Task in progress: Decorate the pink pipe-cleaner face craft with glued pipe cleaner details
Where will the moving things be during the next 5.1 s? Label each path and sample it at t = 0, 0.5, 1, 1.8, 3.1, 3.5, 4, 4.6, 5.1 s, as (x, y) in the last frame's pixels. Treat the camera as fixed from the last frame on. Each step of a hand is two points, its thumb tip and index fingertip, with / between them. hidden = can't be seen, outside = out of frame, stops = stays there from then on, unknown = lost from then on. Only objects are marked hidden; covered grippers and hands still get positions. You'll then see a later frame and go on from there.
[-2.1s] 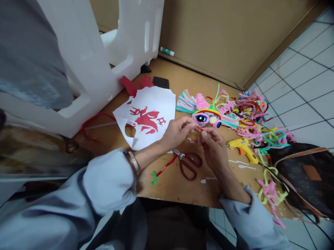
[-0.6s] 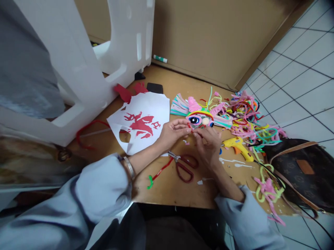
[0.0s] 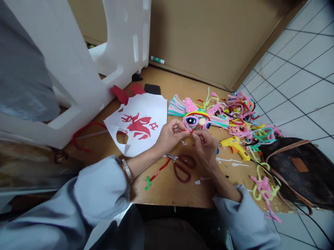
short red pipe cleaner: (191, 133) (190, 132) (191, 133) (187, 138) (190, 132) (189, 132) (201, 136) (200, 137) (196, 135)
left hand: (192, 133)/(183, 131) (186, 128)/(183, 127) (187, 128)/(185, 127) (187, 129)/(190, 127) (185, 129)/(184, 131) (185, 130)/(178, 131) (177, 120)/(176, 125) (192, 134)/(189, 131) (190, 134)/(182, 135)
right hand: (194, 133)/(191, 137) (196, 133)/(194, 139) (195, 137)/(194, 142) (188, 135)/(191, 138) (196, 134)/(195, 140) (194, 136)/(194, 139) (211, 139)/(207, 139) (210, 136)/(207, 139) (205, 138)/(205, 142)

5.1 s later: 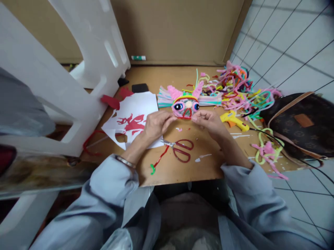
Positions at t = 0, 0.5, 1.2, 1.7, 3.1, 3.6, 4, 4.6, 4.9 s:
short red pipe cleaner: (184, 119) (184, 119) (185, 118) (188, 124) (188, 99) stops
left hand: (178, 119)/(174, 122) (176, 116)/(165, 126) (173, 112)/(175, 119) (182, 126)/(183, 130) (176, 98)/(177, 100) (176, 101)/(176, 103) stops
right hand: (191, 119)/(194, 123) (191, 119)/(196, 122) (194, 116)/(198, 121) (192, 120)/(196, 124) (200, 101)/(198, 103) (199, 101)/(199, 102) (198, 102)/(198, 104) (197, 104)/(199, 104) (197, 105)/(199, 104)

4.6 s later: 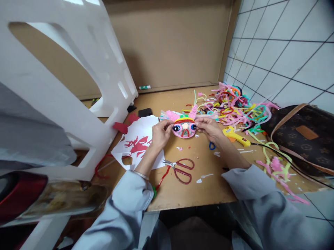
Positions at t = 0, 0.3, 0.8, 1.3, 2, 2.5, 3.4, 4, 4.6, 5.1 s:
short red pipe cleaner: (184, 122) (184, 121) (184, 121) (184, 121) (183, 121) (184, 121) (184, 122) (186, 127) (185, 128) (182, 131)
left hand: (172, 125)/(174, 125) (172, 125)/(175, 124) (172, 124)/(175, 124) (171, 124)/(175, 124) (171, 125)/(174, 124) (172, 126)/(173, 124) (171, 125)/(174, 124) (180, 128)/(182, 124) (180, 132)/(180, 132) (180, 134)/(181, 133)
right hand: (192, 124)/(195, 123) (192, 125)/(196, 123) (193, 125)/(195, 123) (193, 124)/(195, 123) (193, 124)/(195, 124) (198, 125)/(193, 123) (194, 122)/(194, 126) (189, 125)/(191, 128) (191, 124)/(192, 131) (228, 140)/(234, 135)

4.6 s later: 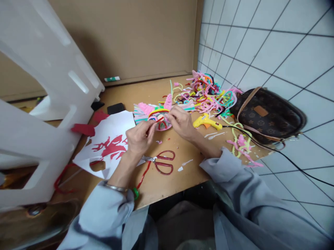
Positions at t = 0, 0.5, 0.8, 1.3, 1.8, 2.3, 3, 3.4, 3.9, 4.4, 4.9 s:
short red pipe cleaner: (161, 119) (157, 123) (157, 122) (169, 132) (183, 135) (186, 136) (189, 146) (169, 130) (161, 126) stops
yellow hot glue gun: (205, 122) (203, 120) (209, 117) (208, 108) (206, 114) (204, 115) (201, 95) (197, 101) (190, 104) (188, 106) (187, 106)
blue pipe cleaner loop: (191, 134) (191, 134) (190, 130) (185, 123) (185, 129) (182, 131) (202, 158) stops
left hand: (156, 125)/(157, 125) (156, 126)/(158, 126) (152, 127)/(155, 128) (166, 135)/(168, 138) (182, 138)/(182, 138) (184, 139)/(185, 139) (185, 146)/(188, 147) (167, 132)/(168, 135) (160, 128)/(160, 133) stops
right hand: (167, 115)/(168, 122) (205, 126)/(210, 121) (207, 122)/(212, 116) (207, 116)/(212, 112) (206, 120)/(211, 119) (204, 122)/(209, 119) (198, 101)/(203, 101) (188, 108)/(198, 104) (187, 111)/(195, 111) (188, 113)/(193, 112) (189, 114)/(193, 112)

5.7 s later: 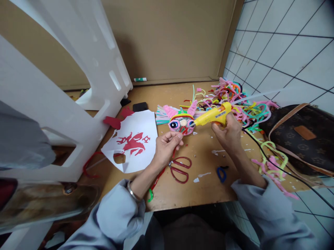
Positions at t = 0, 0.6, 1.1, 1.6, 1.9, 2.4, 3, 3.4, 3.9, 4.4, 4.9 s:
short red pipe cleaner: (184, 131) (184, 131) (172, 136) (170, 132) stops
yellow hot glue gun: (214, 115) (216, 114) (218, 114) (208, 121) stops
left hand: (183, 134)/(183, 138) (183, 134)/(182, 138) (175, 128)/(174, 132) (169, 125)/(166, 132) (169, 124)/(166, 131) (165, 123)/(163, 129) (167, 125)/(164, 129) stops
right hand: (214, 123)/(219, 122) (214, 123)/(219, 122) (214, 121)/(222, 122) (207, 127)/(215, 127) stops

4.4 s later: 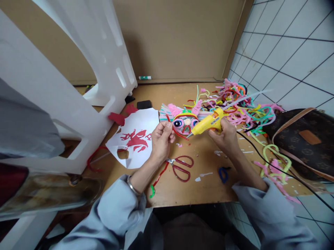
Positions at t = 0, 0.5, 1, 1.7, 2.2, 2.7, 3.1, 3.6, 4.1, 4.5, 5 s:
short red pipe cleaner: (175, 131) (175, 130) (174, 130) (181, 126) (182, 129) (183, 126) (181, 126) (185, 115) (185, 121) (186, 125) (186, 125)
yellow hot glue gun: (209, 122) (211, 122) (208, 123) (220, 130) (227, 134) (236, 139) stops
left hand: (175, 123)/(171, 129) (174, 122)/(169, 129) (172, 122)/(169, 128) (183, 130)/(180, 135) (181, 133)/(179, 140) (175, 129)/(174, 137) (175, 129)/(174, 137) (155, 116)/(158, 117) (168, 123)/(171, 120) (172, 126)/(176, 123) (174, 128)/(177, 125)
right hand: (211, 130)/(218, 130) (212, 129)/(218, 128) (210, 130)/(215, 129) (218, 136)/(226, 132) (207, 135)/(204, 137) (184, 125)/(185, 130) (185, 125)/(186, 128) (203, 117)/(199, 119) (202, 121)/(199, 124) stops

